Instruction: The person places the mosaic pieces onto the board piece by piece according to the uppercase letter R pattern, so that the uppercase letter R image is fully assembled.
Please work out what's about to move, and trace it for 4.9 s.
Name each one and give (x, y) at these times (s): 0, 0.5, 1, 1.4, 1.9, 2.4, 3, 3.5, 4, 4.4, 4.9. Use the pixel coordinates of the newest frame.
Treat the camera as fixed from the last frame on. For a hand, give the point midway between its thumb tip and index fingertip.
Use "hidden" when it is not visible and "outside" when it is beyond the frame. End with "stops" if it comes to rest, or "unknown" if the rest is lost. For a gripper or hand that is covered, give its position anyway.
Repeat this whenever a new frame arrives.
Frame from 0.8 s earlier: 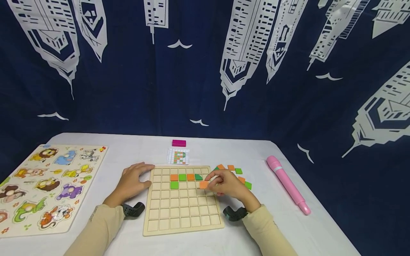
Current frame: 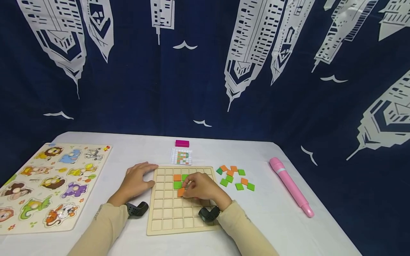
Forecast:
light green square tile: (250, 187) (250, 187) (250, 187) (250, 187) (250, 187) (250, 187) (250, 187) (251, 187) (245, 183) (229, 182) (205, 185)
right hand: (188, 193) (186, 194) (189, 191) (216, 181) (242, 178) (255, 177) (258, 185) (258, 189) (252, 185) (235, 184) (212, 186)

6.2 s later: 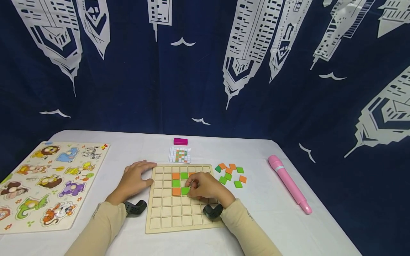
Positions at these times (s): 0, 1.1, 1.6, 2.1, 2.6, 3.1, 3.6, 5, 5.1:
orange square tile: (243, 179) (243, 179) (243, 179) (243, 179) (243, 179) (243, 179) (241, 177) (197, 189) (195, 189)
right hand: (192, 192) (230, 171) (251, 171) (254, 174) (251, 179) (250, 181) (247, 177) (204, 189) (203, 190)

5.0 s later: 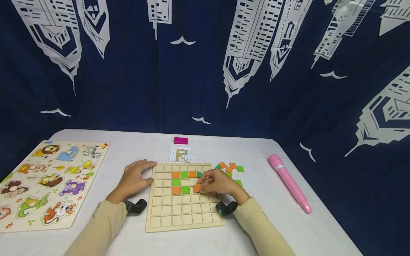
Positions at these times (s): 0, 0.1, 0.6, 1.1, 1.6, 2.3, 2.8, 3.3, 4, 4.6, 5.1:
dark green quarter-circle tile: (218, 167) (218, 167) (218, 167) (218, 167) (218, 167) (218, 167) (219, 169) (221, 169) (219, 172) (207, 184) (202, 189)
right hand: (205, 188) (203, 189) (202, 191) (207, 179) (223, 164) (223, 168) (224, 169) (227, 170) (226, 170) (214, 181) (209, 186)

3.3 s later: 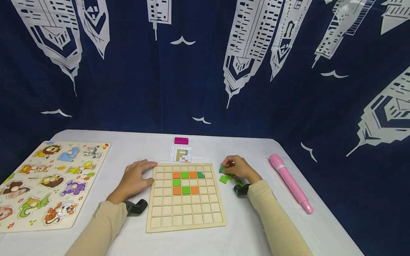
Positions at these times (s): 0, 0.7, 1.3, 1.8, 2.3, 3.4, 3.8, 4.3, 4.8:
dark green quarter-circle tile: (222, 169) (219, 172) (208, 184) (203, 189) stops
right hand: (227, 170) (226, 170) (214, 181) (210, 186) (209, 186) (227, 174) (243, 173) (245, 178) (246, 184)

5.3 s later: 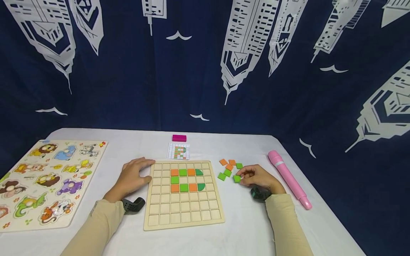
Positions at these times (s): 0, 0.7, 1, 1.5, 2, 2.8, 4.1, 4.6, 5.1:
light green square tile: (236, 178) (222, 170) (215, 171) (205, 176) (200, 179) stops
right hand: (244, 180) (229, 171) (221, 173) (211, 177) (206, 180) (216, 171) (227, 179) (229, 180) (231, 179)

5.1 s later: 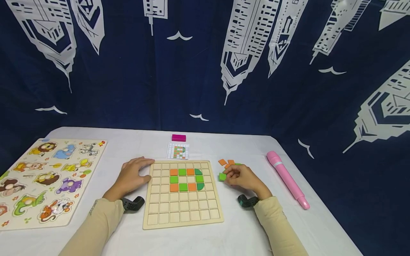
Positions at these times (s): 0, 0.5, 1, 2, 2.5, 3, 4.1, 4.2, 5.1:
light green square tile: (222, 177) (212, 180) (192, 188) (174, 196) stops
right hand: (230, 179) (219, 181) (199, 191) (182, 197) (182, 197) (198, 179) (237, 164) (238, 165) (235, 169)

